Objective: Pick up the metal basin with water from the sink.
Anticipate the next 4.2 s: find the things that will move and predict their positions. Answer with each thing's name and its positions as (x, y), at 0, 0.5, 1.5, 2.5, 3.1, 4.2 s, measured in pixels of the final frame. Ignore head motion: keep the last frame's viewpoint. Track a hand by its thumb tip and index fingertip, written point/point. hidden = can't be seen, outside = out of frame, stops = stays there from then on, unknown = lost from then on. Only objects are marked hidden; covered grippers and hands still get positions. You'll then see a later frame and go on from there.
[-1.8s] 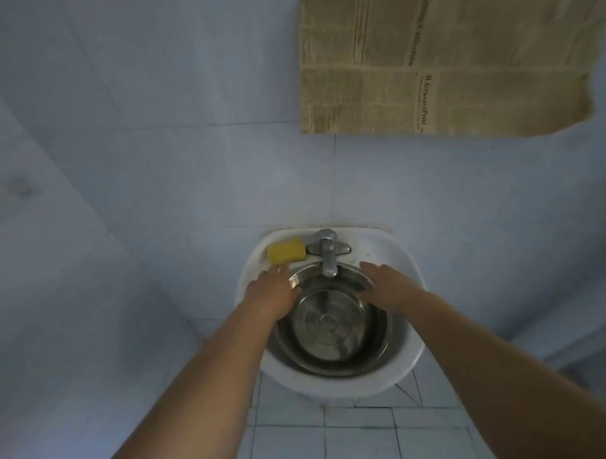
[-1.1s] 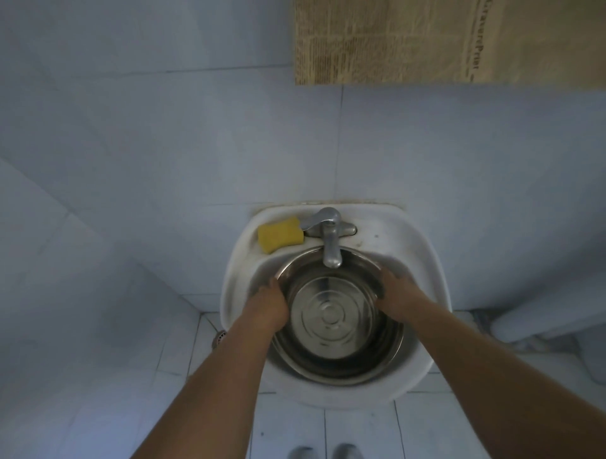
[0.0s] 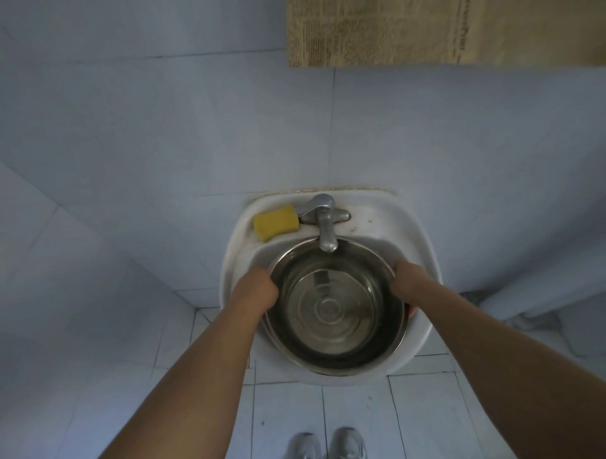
stainless steel basin: (334, 306) (336, 316) (350, 343) (570, 391) (574, 346) (518, 321)
left hand: (267, 286)/(267, 286) (265, 295)/(264, 295) (280, 312)/(276, 316) (485, 352)/(461, 348) (500, 321)/(495, 328) (472, 336)/(474, 337)
right hand: (394, 282)/(394, 274) (399, 289)/(399, 283) (420, 319)/(425, 315) outside outside (541, 290)/(545, 291)

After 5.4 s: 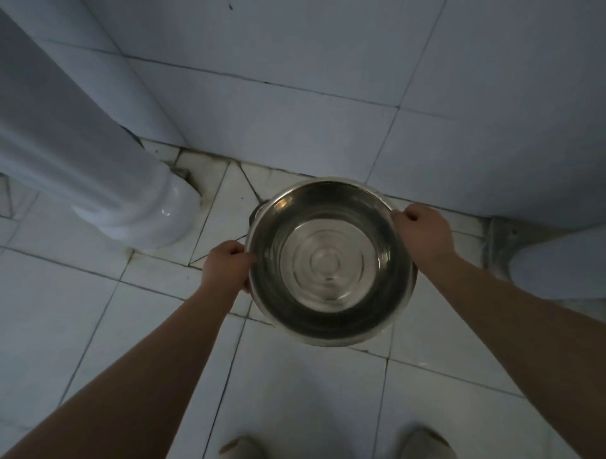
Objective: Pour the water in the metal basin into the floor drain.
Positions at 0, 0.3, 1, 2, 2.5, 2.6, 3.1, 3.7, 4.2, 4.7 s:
left hand: (254, 262)/(253, 262) (254, 252)/(253, 253) (256, 250)/(256, 246) (258, 261)/(258, 258) (256, 261)/(255, 257) (255, 260)/(254, 257) (253, 258)/(252, 255) stops
right hand: (399, 212)/(405, 232) (383, 211)/(387, 225) (386, 208)/(394, 221) (380, 215)/(385, 226) (378, 212)/(383, 222) (377, 213)/(383, 224) (377, 211)/(382, 223) stops

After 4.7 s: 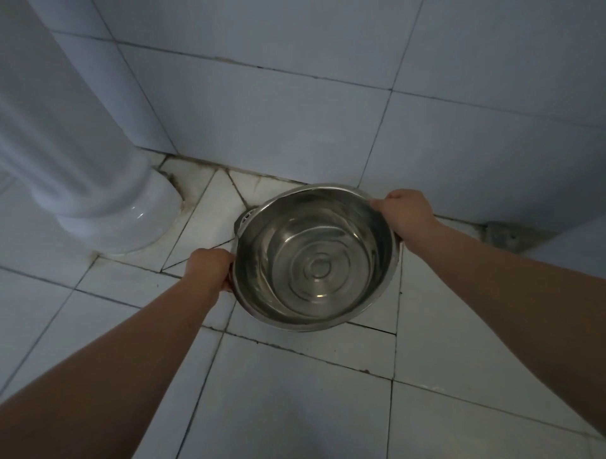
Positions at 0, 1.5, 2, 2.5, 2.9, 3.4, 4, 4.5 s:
right hand: (371, 201)/(382, 215) (368, 202)/(378, 212) (371, 203)/(377, 208) stops

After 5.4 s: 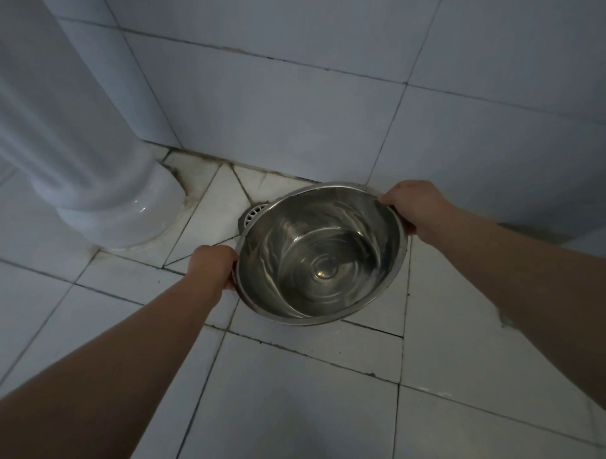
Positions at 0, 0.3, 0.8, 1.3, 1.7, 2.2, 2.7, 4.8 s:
stainless steel basin: (321, 254) (320, 252) (319, 252) (318, 251) (318, 251) (318, 252) (317, 250) (309, 246)
left hand: (235, 255)/(237, 255) (233, 258)/(233, 245) (235, 257)/(229, 235) (236, 255)/(227, 235) (230, 253)/(222, 235) (240, 259)/(238, 260) (236, 256)/(234, 260) (230, 255)/(231, 254)
right hand: (378, 201)/(381, 206) (378, 201)/(381, 205) (376, 198)/(379, 201) (377, 197)/(379, 200) (376, 198)/(381, 201) (376, 197)/(381, 201) (375, 197)/(378, 199) (365, 190)/(367, 191)

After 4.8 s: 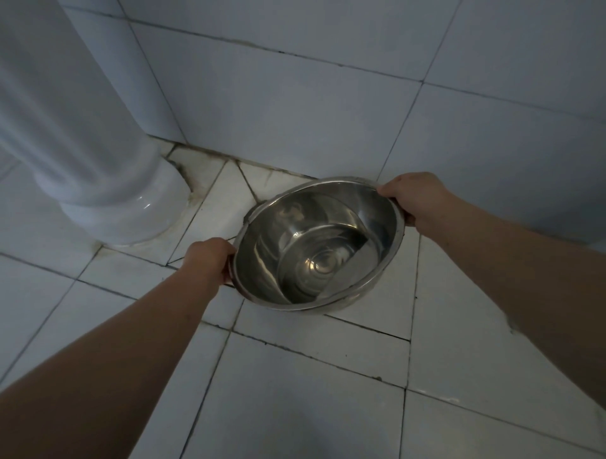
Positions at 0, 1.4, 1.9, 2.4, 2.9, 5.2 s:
left hand: (236, 254)/(237, 253) (228, 266)/(228, 265) (232, 266)/(229, 263) (228, 268)/(226, 267) (226, 267)/(228, 264) (231, 252)/(226, 234)

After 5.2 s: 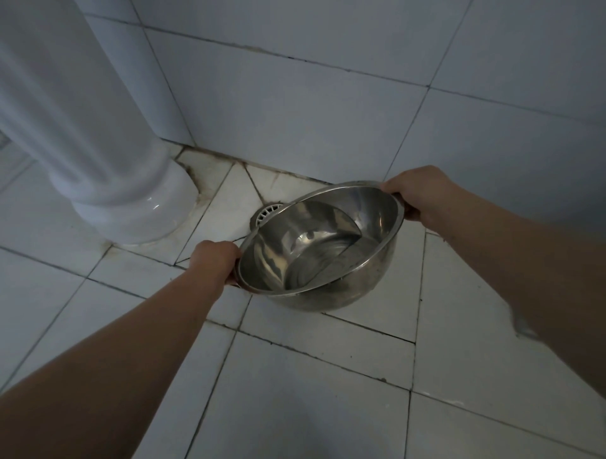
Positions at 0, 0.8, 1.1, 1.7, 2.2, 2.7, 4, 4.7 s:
stainless steel basin: (321, 247) (321, 245) (321, 244) (320, 243) (319, 241) (319, 240) (314, 234) (316, 230)
left hand: (239, 253)/(233, 235) (248, 259)/(243, 255) (240, 268)/(238, 261) (236, 271)/(234, 266) (238, 268)/(235, 262) (237, 266)/(232, 261) (234, 258)/(233, 265) (242, 257)/(237, 263)
right hand: (379, 193)/(385, 191) (379, 193)/(387, 190) (376, 189)/(384, 189) (377, 188)/(385, 187) (376, 186)/(382, 184) (374, 184)/(379, 181) (371, 169)/(370, 164) (372, 167)/(375, 165)

